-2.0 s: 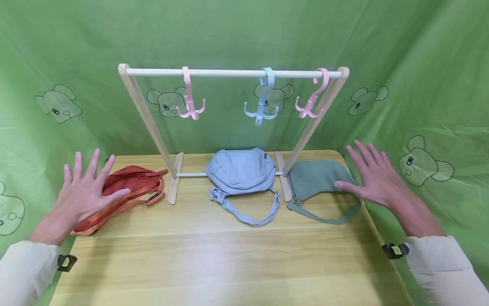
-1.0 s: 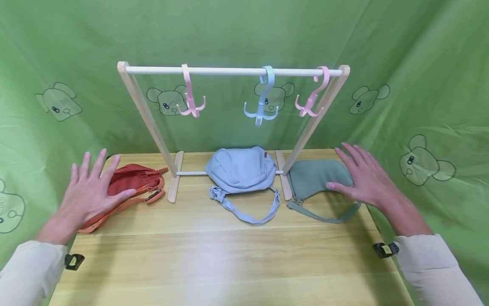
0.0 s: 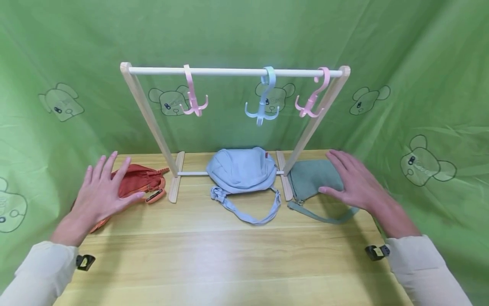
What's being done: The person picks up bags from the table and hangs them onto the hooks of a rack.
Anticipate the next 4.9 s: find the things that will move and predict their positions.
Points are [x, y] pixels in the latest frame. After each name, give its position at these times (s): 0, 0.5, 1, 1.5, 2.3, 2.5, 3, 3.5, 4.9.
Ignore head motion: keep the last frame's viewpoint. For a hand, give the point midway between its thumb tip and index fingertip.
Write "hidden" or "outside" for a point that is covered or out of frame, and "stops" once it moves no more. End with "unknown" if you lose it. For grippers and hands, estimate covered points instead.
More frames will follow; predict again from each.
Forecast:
left hand: [151, 175] [157, 176] [164, 178] [168, 179] [177, 180] [180, 180] [189, 181] [196, 182] [212, 188]
right hand: [334, 171] [325, 171] [318, 173] [312, 177] [304, 183] [302, 184] [300, 187] [299, 189] [291, 198]

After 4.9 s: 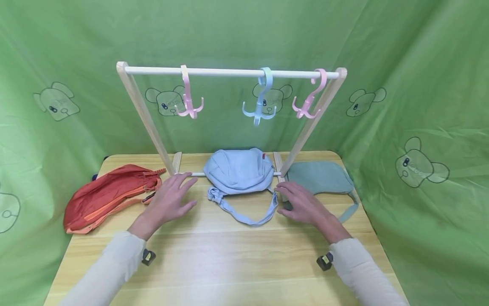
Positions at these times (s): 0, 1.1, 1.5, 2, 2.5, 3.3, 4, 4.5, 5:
left hand: [209, 189] [227, 198] [230, 200] [234, 204] [239, 210] [246, 212] stops
right hand: [288, 199] [281, 205] [280, 208] [279, 210] [277, 212] stops

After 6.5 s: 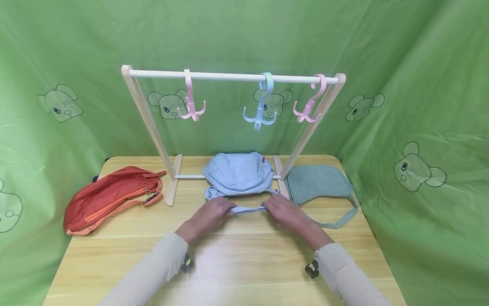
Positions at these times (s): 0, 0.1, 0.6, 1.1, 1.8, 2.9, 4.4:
left hand: [247, 209] [246, 208] [244, 200] [242, 192] [240, 182] [242, 167] [244, 151]
right hand: [276, 206] [276, 206] [277, 200] [275, 193] [276, 183] [282, 167] [288, 153]

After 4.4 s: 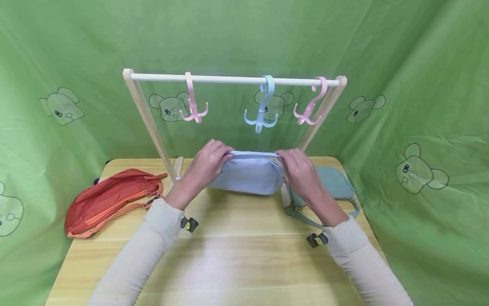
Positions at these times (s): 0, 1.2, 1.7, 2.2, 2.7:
light blue shoulder bag: [246, 174] [247, 173] [248, 171] [250, 165] [250, 162]
left hand: [245, 153] [247, 141] [249, 134] [253, 129] [254, 123]
right hand: [289, 155] [296, 140] [299, 131] [303, 123] [305, 117]

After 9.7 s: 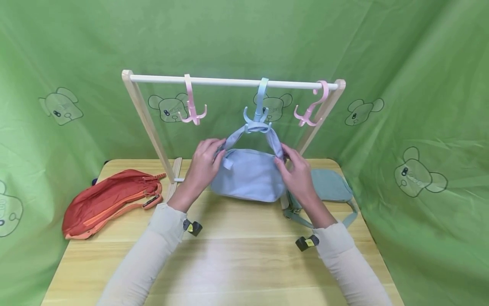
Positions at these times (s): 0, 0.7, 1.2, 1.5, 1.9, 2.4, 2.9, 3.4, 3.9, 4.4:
left hand: [237, 145] [233, 149] [228, 152] [224, 156] [219, 161] [210, 167] [203, 173] [194, 178] [183, 184] [172, 189]
right hand: [289, 152] [290, 155] [288, 160] [284, 163] [277, 169] [266, 177] [254, 184] [245, 187] [238, 190] [231, 193]

